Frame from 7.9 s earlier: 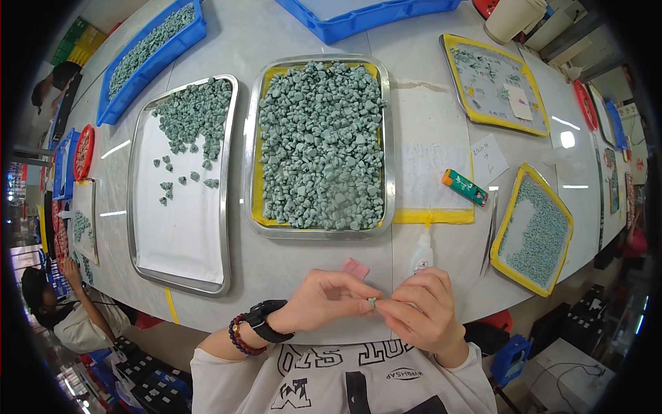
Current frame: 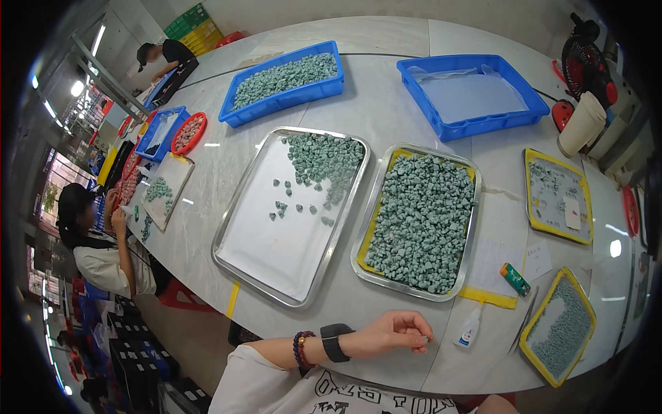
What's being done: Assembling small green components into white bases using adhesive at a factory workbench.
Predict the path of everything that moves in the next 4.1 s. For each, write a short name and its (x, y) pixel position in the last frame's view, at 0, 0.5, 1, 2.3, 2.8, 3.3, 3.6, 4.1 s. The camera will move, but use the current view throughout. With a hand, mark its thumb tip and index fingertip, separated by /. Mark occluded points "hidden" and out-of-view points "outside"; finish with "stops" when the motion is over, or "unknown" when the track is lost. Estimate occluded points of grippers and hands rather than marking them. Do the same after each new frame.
small green molded piece: (427, 339) (344, 285) (277, 233) stops
white glue bottle with yellow nozzle: (470, 329) (470, 329) (470, 329) (466, 364) (465, 364) (466, 364) (469, 364) (469, 324)
left hand: (421, 340)/(427, 336) (319, 257)/(322, 244) (373, 260)/(378, 252) (411, 342)/(422, 327) (413, 343)/(424, 327) unknown

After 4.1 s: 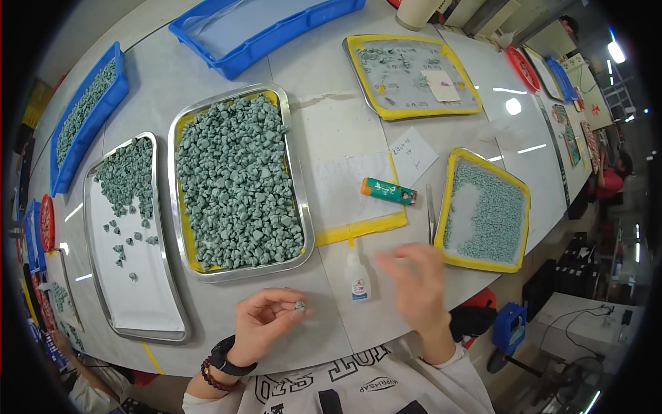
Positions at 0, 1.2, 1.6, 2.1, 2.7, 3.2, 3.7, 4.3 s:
small green molded piece: (300, 306) (316, 316) (320, 320) (319, 323) stops
left hand: (297, 316)/(295, 299) (308, 326)/(315, 309) (309, 330)/(317, 315) (311, 336)/(321, 324) (313, 333)/(319, 321) stops
right hand: (404, 262)/(400, 252) (329, 322)/(332, 318) (325, 322)/(330, 318) (325, 331)/(335, 326) (333, 329)/(331, 330) (331, 328)/(331, 327) (331, 327)/(328, 325) (331, 327)/(325, 325)

